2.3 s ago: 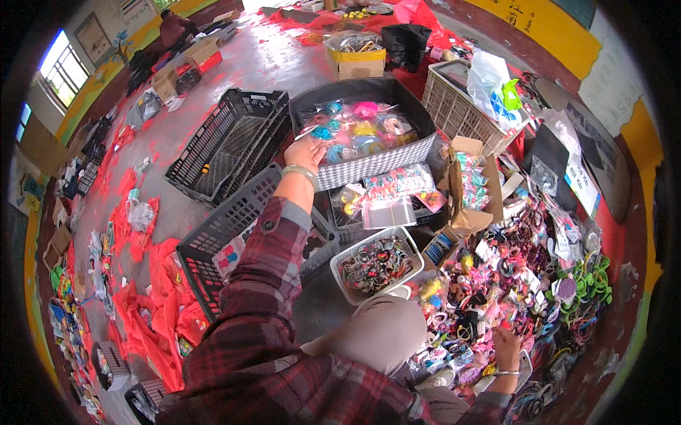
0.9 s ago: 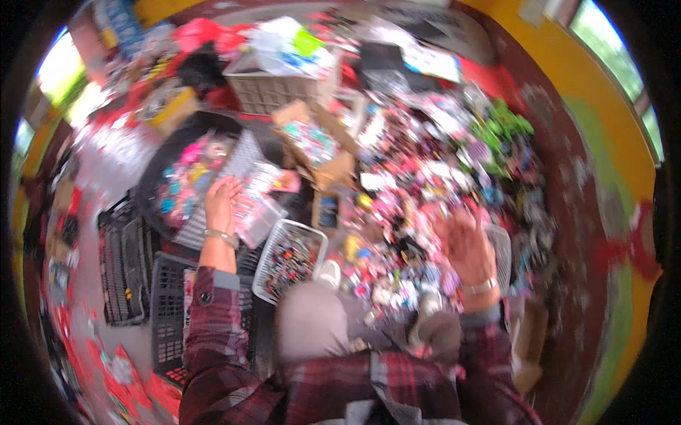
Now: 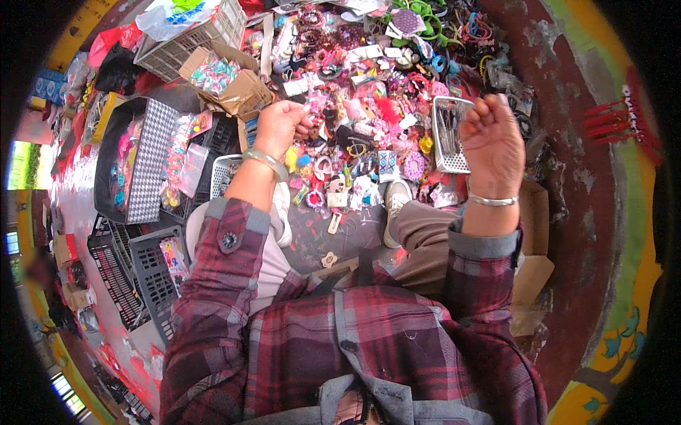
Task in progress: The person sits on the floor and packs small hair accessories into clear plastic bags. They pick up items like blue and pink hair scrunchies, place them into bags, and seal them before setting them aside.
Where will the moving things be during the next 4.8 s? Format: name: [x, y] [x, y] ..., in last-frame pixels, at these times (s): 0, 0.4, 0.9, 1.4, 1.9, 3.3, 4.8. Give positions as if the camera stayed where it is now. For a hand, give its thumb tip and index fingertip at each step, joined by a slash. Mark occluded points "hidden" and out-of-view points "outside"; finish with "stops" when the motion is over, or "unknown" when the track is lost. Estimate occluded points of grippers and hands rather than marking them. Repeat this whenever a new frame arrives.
blue fluffy scrunchie: [304, 161] [304, 161] [304, 161] [307, 160] [305, 159] [286, 94] [279, 74]
crumpled clear plastic bag: hidden hidden hidden hidden hidden [341, 101] [363, 91]
left hand: [305, 105]/[308, 114] [283, 168]/[281, 169] [298, 182]/[297, 182] [309, 171]/[308, 163] [302, 167]/[297, 157] [268, 100]/[288, 77] [269, 85]/[282, 74]
right hand: [503, 97]/[489, 99] [515, 114]/[509, 134] [473, 100]/[467, 117] [449, 106]/[443, 120] [449, 112]/[443, 125] [390, 99]/[380, 99] [421, 90]/[409, 89]

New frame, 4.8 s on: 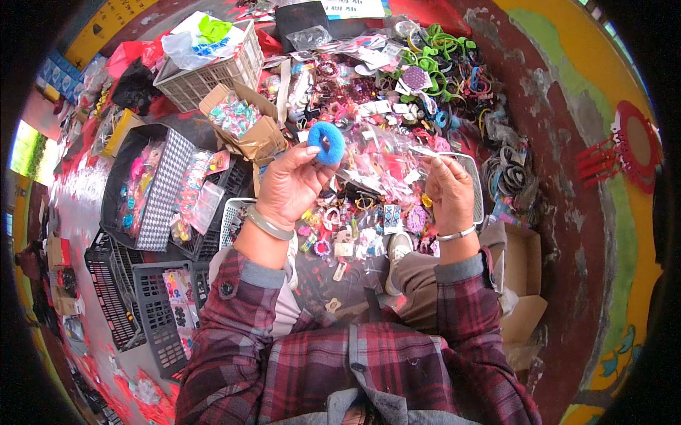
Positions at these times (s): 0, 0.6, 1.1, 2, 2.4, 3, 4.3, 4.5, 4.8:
blue fluffy scrunchie: [326, 142] [331, 147] [339, 147] [253, 112] [243, 116] [284, 144] [340, 219] [336, 223] [334, 226]
crumpled clear plastic bag: [387, 159] [388, 160] [398, 165] [486, 189] hidden hidden hidden hidden hidden
left hand: [312, 148]/[323, 139] [315, 152]/[331, 145] [322, 152]/[336, 147] [243, 125]/[253, 114] [222, 129]/[228, 112] [286, 149]/[293, 138] [224, 204]/[217, 195] [222, 203]/[220, 198] [220, 202]/[221, 199]
right hand: [437, 161]/[426, 160] [434, 161]/[423, 160] [432, 168]/[420, 166] [501, 209]/[494, 214] [441, 320]/[433, 321] [491, 237]/[492, 228] [345, 196]/[343, 204] [341, 201]/[338, 208] [339, 205]/[337, 211]

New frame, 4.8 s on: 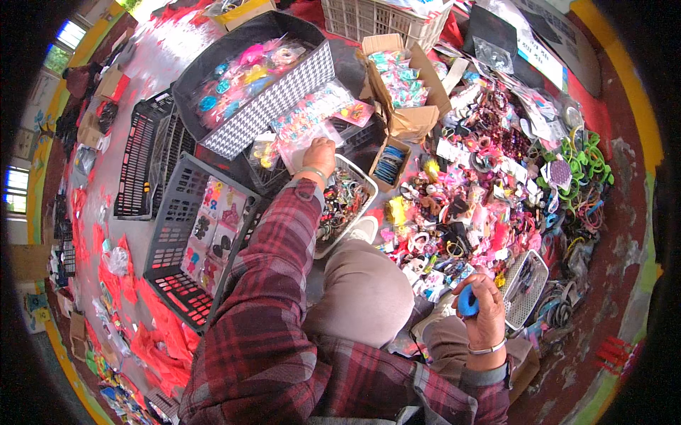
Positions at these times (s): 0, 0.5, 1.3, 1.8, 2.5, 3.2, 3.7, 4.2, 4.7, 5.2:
blue fluffy scrunchie: [468, 301] [466, 304] [460, 305] [439, 279] [396, 223] [363, 182] [356, 183] [343, 177] stops
stack of clear plastic bags: [310, 146] [311, 143] [311, 144] [311, 143] [312, 147] [338, 147] [334, 143] [334, 139] [324, 141] [324, 137]
small clear plastic bag: hidden hidden hidden hidden hidden hidden [333, 162] [323, 160] stops
left hand: [328, 152]/[331, 148] [327, 150]/[325, 150] [325, 150]/[323, 151] [328, 143]/[327, 142] [335, 157]/[333, 157] [330, 158]/[340, 159] [322, 146]/[329, 148] [309, 136]/[309, 135] [302, 138]/[302, 135] [305, 150]/[295, 144]
right hand: [480, 280]/[472, 282] [475, 285]/[468, 286] [469, 285]/[462, 286] [437, 259]/[432, 261] [336, 151]/[339, 153] [361, 161]/[357, 161] [351, 162]/[347, 163] [336, 155]/[332, 157] stops

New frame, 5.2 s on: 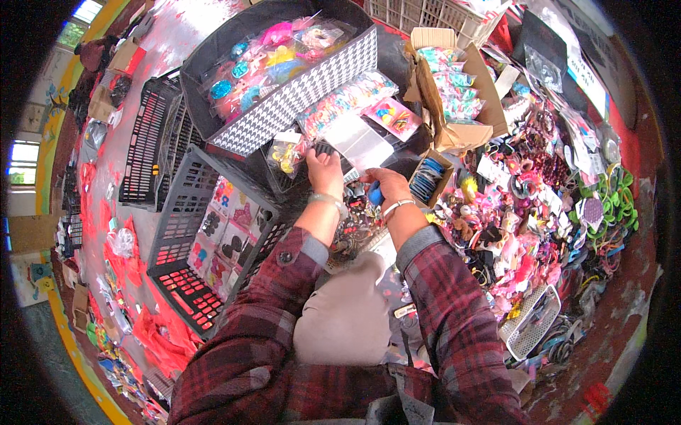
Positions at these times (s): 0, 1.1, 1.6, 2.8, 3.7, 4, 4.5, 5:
blue fluffy scrunchie: [376, 194] [408, 226] [504, 350] [536, 375] hidden hidden hidden hidden
small clear plastic bag: [352, 173] [384, 194] [513, 302] [577, 322] [531, 364] [534, 358] [550, 350] [535, 350]
left hand: [334, 154]/[322, 144] [333, 150]/[335, 132] [367, 182]/[372, 163] [596, 288]/[604, 278] [548, 355]/[551, 344] [554, 344]/[553, 339] [552, 339]/[553, 341] [536, 334]/[541, 329]
right hand: [370, 169]/[366, 171] [405, 213]/[406, 215] [514, 325]/[507, 327] [563, 354]/[562, 333] [546, 367]/[547, 361] [557, 360]/[557, 355] [555, 363]/[557, 361] [549, 361]/[551, 356]

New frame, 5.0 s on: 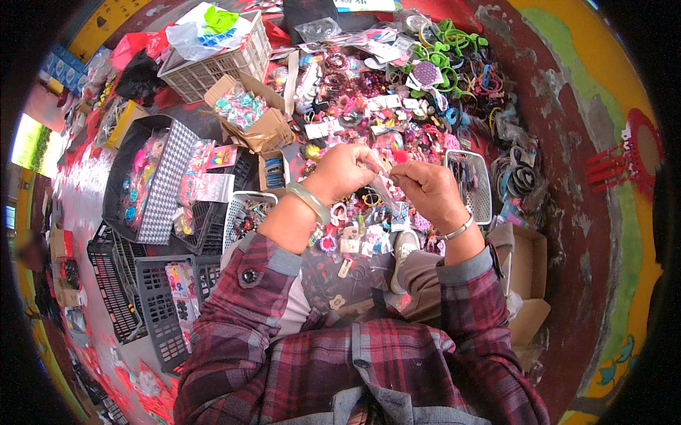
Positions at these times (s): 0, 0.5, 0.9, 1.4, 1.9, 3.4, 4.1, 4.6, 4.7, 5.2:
blue fluffy scrunchie: hidden [429, 175] [418, 142] [398, 158] [382, 177] [373, 190] [388, 185] [387, 194] [388, 199] [386, 203]
small clear plastic bag: [381, 185] [376, 171] [372, 167] [373, 171] [377, 180] [373, 187] [386, 186] [385, 189] [385, 192] [386, 198]
left hand: [373, 177]/[376, 170] [359, 175]/[354, 172] [353, 172]/[346, 170] [359, 175]/[353, 173] [372, 171]/[365, 170] [370, 158]/[371, 168] [385, 198]/[386, 189] [390, 196]/[393, 188] [393, 192]/[395, 188] [394, 183]/[400, 183]
right hand: [399, 178]/[395, 173] [431, 148]/[419, 150] [430, 153]/[417, 139] [406, 168]/[409, 147] [391, 183]/[389, 166] [392, 184]/[387, 181] [406, 174]/[403, 171] stops

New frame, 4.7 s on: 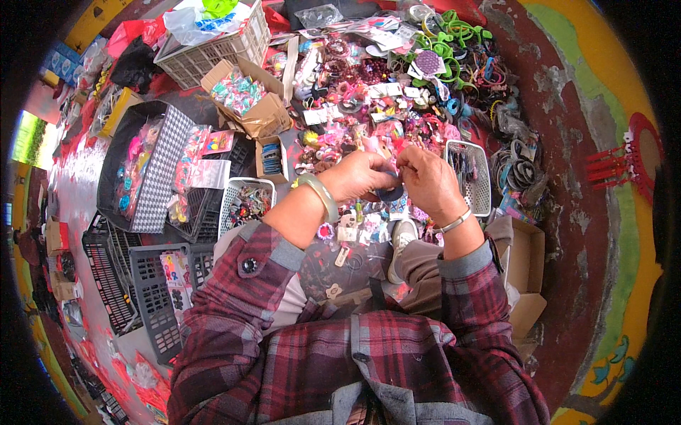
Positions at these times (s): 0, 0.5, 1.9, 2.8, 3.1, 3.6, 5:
blue fluffy scrunchie: [389, 187] [387, 191] [391, 157] [403, 155] [403, 149] [402, 155] [393, 151]
small clear plastic bag: [387, 180] [387, 186] [387, 140] [401, 128] [401, 124] [395, 134] [396, 147]
left hand: [395, 180]/[397, 176] [397, 170]/[403, 171] [390, 150]/[391, 137] [394, 148]/[402, 140] [383, 134]/[395, 132] [393, 143]/[401, 141] [389, 157]/[392, 142]
right hand: [409, 166]/[406, 162] [406, 163]/[404, 158] [399, 150]/[399, 141] [420, 141]/[416, 140] [427, 136]/[416, 134] [415, 144]/[410, 140] [394, 162]/[396, 149]

